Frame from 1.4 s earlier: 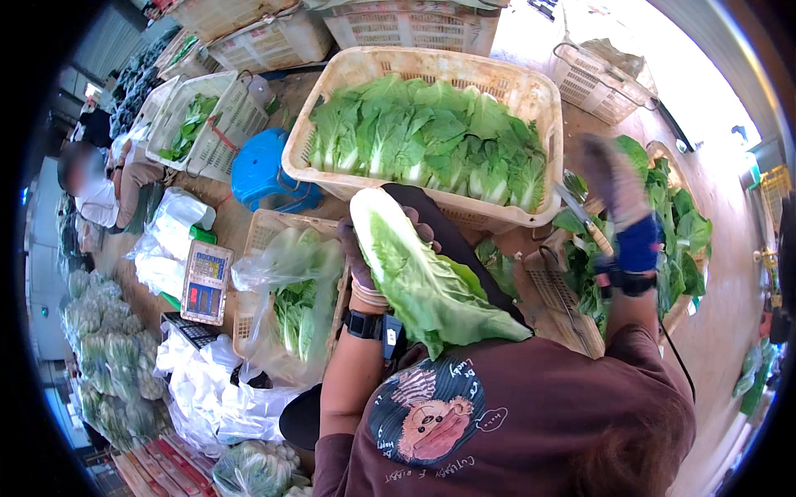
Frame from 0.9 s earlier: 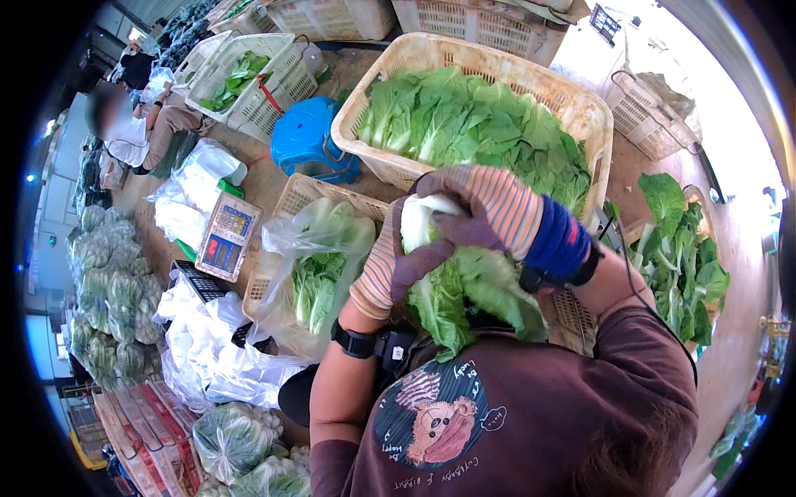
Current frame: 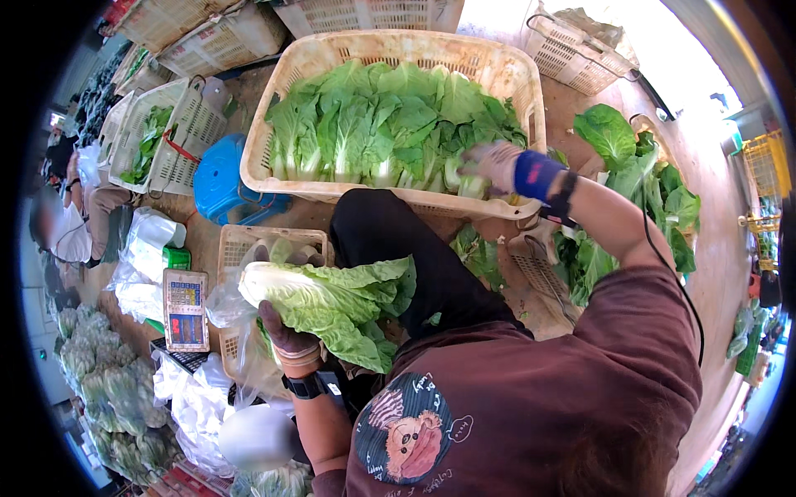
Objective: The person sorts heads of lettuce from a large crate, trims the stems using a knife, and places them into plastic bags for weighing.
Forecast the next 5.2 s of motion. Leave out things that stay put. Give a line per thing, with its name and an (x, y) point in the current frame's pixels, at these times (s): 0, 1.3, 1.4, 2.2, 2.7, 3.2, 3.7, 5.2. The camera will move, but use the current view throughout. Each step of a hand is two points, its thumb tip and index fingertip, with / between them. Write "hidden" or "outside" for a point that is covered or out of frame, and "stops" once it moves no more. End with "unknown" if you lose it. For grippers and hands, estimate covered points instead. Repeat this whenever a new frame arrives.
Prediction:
pale green lettuce head: (326, 302) hidden (186, 475) outside (334, 452) (631, 442) outside (298, 473)
pale green lettuce head: (479, 162) (460, 189) (458, 199) (389, 289) (424, 317) (490, 287) (485, 311) (390, 323)
knife with wooden handle: (569, 205) (569, 205) (569, 205) (569, 205) (569, 205) (569, 205) (568, 166) (567, 213)
left hand: (260, 305)/(266, 253) (263, 362)/(316, 279) (227, 337)/(273, 271) (291, 373)/(320, 294) (294, 344)/(342, 300) (356, 325)/(412, 268) (356, 328)/(419, 300) (326, 344)/(359, 267)
right hand: (487, 180)/(461, 171) (480, 144)/(425, 104) (455, 118)/(412, 97) (310, 247)/(305, 247) (415, 275)/(394, 254) (660, 200)/(669, 185) (568, 207)/(567, 192) (470, 230)/(461, 174)

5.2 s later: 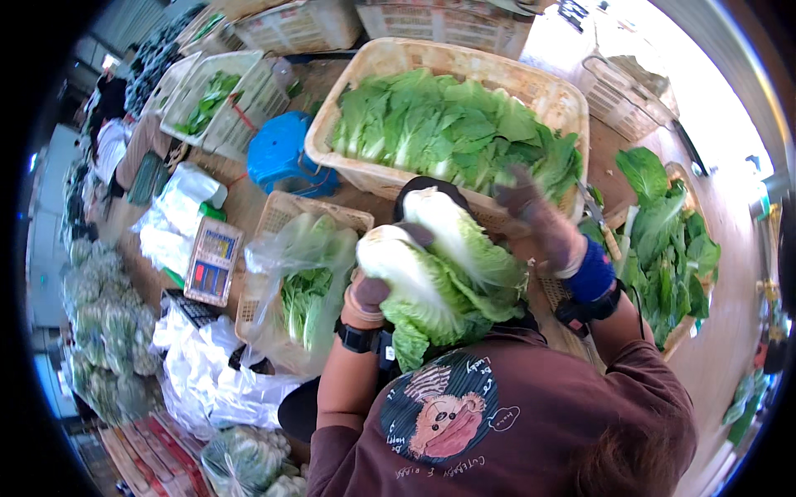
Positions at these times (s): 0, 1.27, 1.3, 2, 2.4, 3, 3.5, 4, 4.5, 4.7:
pale green lettuce head: (410, 288) (227, 367) (210, 380) (261, 360) (254, 361) (253, 355) hidden hidden hidden hidden
pale green lettuce head: (463, 248) (202, 348) (192, 365) (248, 347) (239, 341) (241, 345) hidden hidden hidden hidden
clear plastic bag: (300, 286) (300, 286) (300, 286) (290, 307) (283, 308) (303, 297) (295, 277) stops
broad-leaved lettuce head: hidden hidden hidden hidden hidden hidden hidden (541, 181) (539, 157) (525, 149)
left hand: (375, 291)/(414, 236) (280, 369)/(261, 390) (277, 368)/(263, 381) (246, 389)/(240, 369) (238, 395)/(241, 372) (236, 386)/(241, 364) (224, 410)/(223, 398) (292, 301)/(264, 295) (327, 257)/(306, 242) (399, 229)/(365, 196)
right hand: (516, 223)/(514, 176) (296, 313)/(237, 267) (287, 321)/(224, 285) (295, 335)/(281, 345) (292, 336)/(281, 344) (285, 278)/(275, 266) (356, 273)/(337, 264) (542, 206)/(517, 183) (550, 180)/(528, 143) (524, 177)/(515, 129)

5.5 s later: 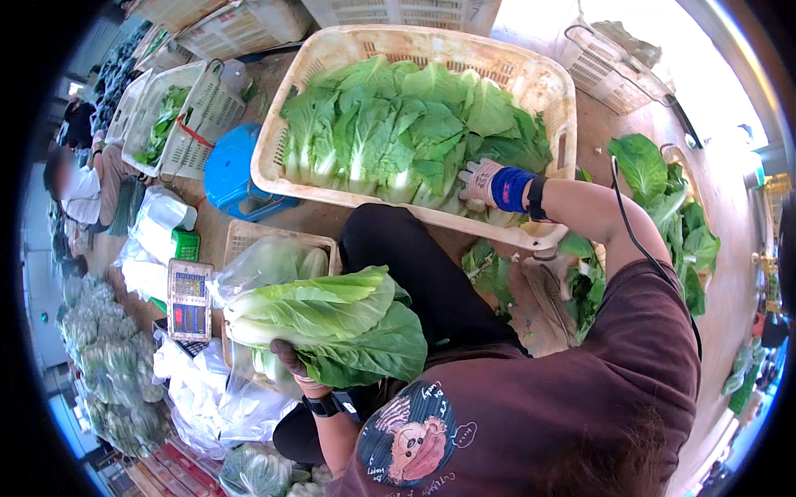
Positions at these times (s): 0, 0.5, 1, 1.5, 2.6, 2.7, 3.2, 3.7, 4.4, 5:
broad-leaved lettuce head: (326, 323) (341, 322) (346, 332) (397, 324) (370, 376) (364, 376) (368, 398) (346, 347) (326, 382) (337, 358)
crinkly lettuce head: (442, 162) (404, 152) (431, 126) (401, 206) (449, 310) (435, 313) (440, 319) (340, 276) (403, 213) (334, 303)
left hand: (272, 346)/(280, 310) (287, 338)/(304, 303) (294, 351)/(310, 304) (389, 359)/(378, 267) (347, 335)/(367, 312) (345, 338)/(364, 315) (338, 340)/(355, 314) (290, 342)/(304, 306) (258, 411)/(269, 322) (276, 377)/(282, 313)
right hand: (474, 198)/(464, 194) (396, 188)/(390, 185) (452, 171)/(419, 139) (387, 231)/(356, 138) (503, 292)/(477, 249) (429, 344)/(412, 316) (500, 272)/(483, 204) (372, 320)/(332, 248) (415, 192)/(377, 195) (350, 341)/(309, 281)

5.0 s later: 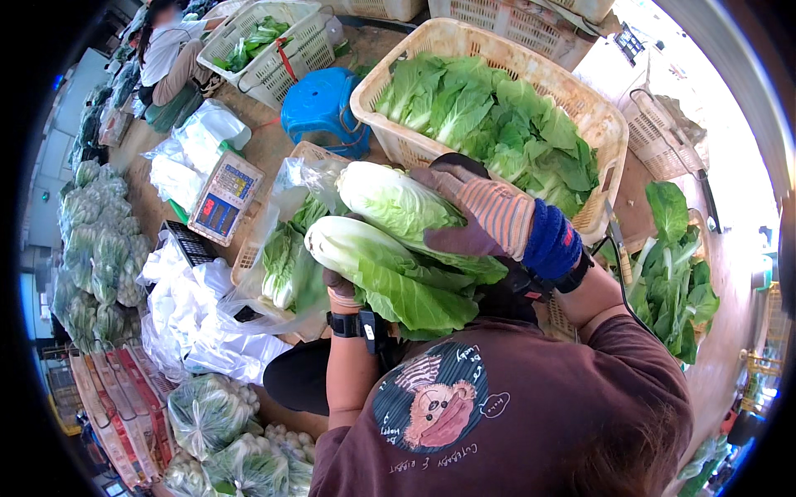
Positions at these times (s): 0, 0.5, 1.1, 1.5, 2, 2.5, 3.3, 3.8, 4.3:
broad-leaved lettuce head: (388, 276) (408, 263) (406, 262) (405, 268) (395, 288) (409, 277) (416, 259) (441, 250) (448, 253)
crinkly lettuce head: (410, 217) (452, 237) (456, 235) (437, 213) (400, 240) (432, 242) (448, 222) (426, 195) (425, 199)
left hand: (319, 272)/(346, 219) (362, 238)/(392, 210) (357, 235)/(388, 211) (371, 273)/(396, 224) (400, 301)/(367, 225) (403, 273)/(401, 217) (388, 235)/(407, 204) (465, 256)/(402, 176) (463, 262)/(400, 182)
right hand: (433, 240)/(418, 173) (452, 225)/(450, 220) (510, 171)/(502, 139) (434, 227)/(429, 155) (413, 287)/(377, 208) (400, 245)/(377, 219) (650, 136)/(621, 100) (447, 248)/(410, 187) (468, 250)/(425, 194)

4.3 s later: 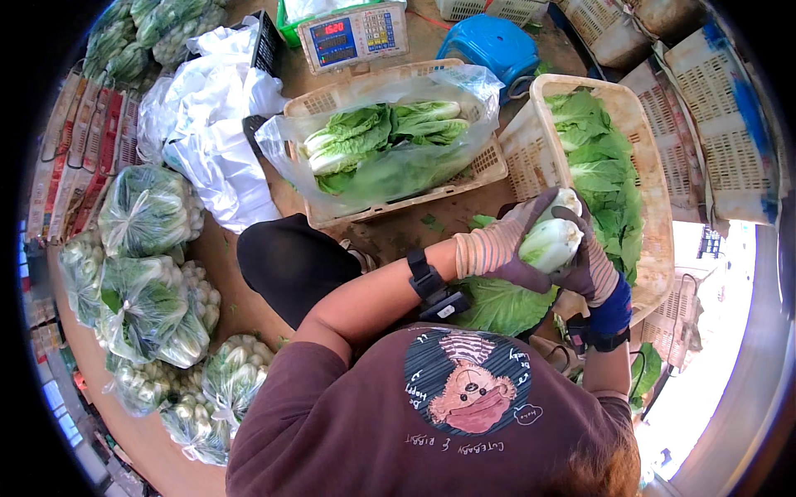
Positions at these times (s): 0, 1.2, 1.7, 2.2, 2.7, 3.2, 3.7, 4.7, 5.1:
clear plastic bag: (383, 143) (379, 151) (389, 148) (385, 142) (396, 145) (401, 150) (388, 146) (359, 144) (359, 144)
broad-leaved lettuce head: (529, 267) (381, 117) (368, 144) (364, 144) (358, 141) (373, 156) hidden hidden hidden
crinkly lettuce head: (560, 217) (382, 81) (370, 127) (365, 128) (363, 128) (365, 130) hidden hidden hidden
left hand: (545, 289)/(555, 185) (275, 153)/(298, 137) (287, 170)/(301, 144) (261, 171)/(279, 145) (255, 162)/(281, 136) (245, 144)/(274, 129) (247, 126)/(272, 119) (408, 211)/(398, 192) (425, 213)/(416, 197)
right hand: (542, 278)/(555, 210) (410, 95)/(413, 50) (331, 177)/(330, 158) (339, 205)/(322, 201) (334, 193)/(325, 175) (405, 120)/(404, 108) (486, 102)/(486, 91) (557, 179)/(550, 166) (557, 177)/(551, 165)

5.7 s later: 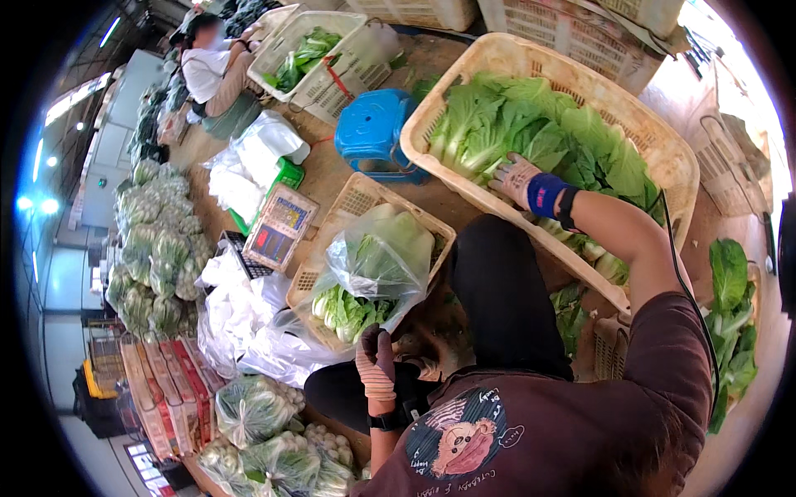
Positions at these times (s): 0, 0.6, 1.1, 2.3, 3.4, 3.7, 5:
leafy green lettuce head: (535, 162) (550, 175) (611, 229) (375, 317) (384, 310) (442, 310) (443, 352)
left hand: (385, 337)/(379, 327) (384, 329)/(380, 320) (406, 309)/(404, 292) (350, 329)/(366, 296) (419, 319)/(390, 285) (461, 323)/(428, 280) (397, 320)/(438, 287)
right hand: (505, 190)/(494, 186) (554, 204)/(533, 174) (690, 203)/(651, 164) (489, 161)/(472, 151) (505, 194)/(497, 170) (465, 304)/(448, 274) (488, 298)/(486, 280)

